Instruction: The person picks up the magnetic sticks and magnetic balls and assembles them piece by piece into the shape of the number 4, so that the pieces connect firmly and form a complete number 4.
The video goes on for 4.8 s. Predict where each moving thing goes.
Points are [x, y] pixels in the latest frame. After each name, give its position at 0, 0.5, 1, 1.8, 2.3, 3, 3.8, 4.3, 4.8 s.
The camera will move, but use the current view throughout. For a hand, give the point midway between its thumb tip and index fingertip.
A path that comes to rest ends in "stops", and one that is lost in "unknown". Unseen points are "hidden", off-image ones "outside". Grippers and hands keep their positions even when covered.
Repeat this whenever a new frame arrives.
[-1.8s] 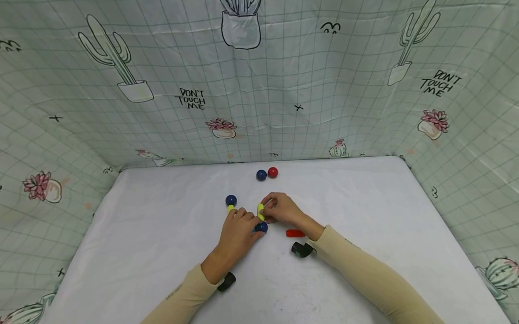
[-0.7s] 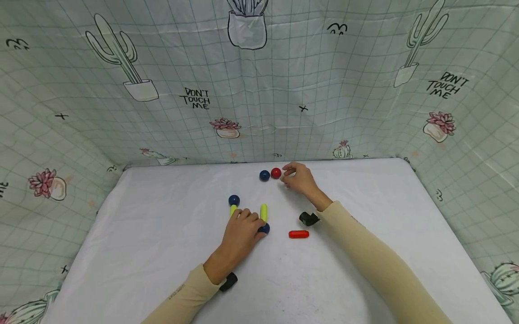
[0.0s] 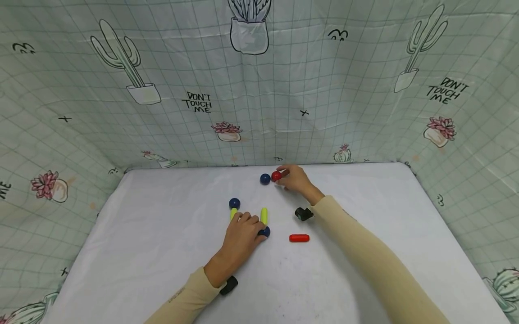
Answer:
red magnetic ball: [277, 176] [276, 179] [277, 186] [267, 199] [265, 203] stops
right hand: [279, 176] [279, 178] [279, 186] [270, 199] [267, 201] [268, 201] [273, 204] [290, 218] [296, 236]

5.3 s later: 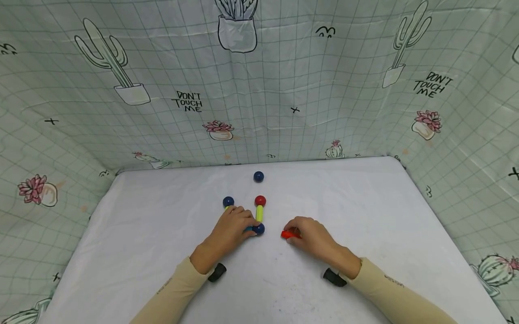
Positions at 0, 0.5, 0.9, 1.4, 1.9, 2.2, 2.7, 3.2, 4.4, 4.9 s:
red magnetic stick: [289, 234] [273, 245] [265, 246] [260, 246] stops
right hand: [288, 235] [273, 241] [266, 243] [263, 243] [263, 241] [263, 240] [263, 240] [274, 223] [266, 176] [261, 174]

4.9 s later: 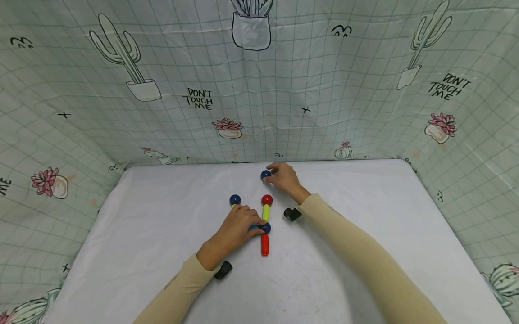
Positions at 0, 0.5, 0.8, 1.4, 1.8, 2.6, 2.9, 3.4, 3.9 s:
blue magnetic ball: [266, 176] [267, 178] [271, 182] [278, 220] [277, 248] [270, 263] stops
right hand: [268, 173] [268, 175] [273, 180] [280, 217] [278, 245] [272, 260] stops

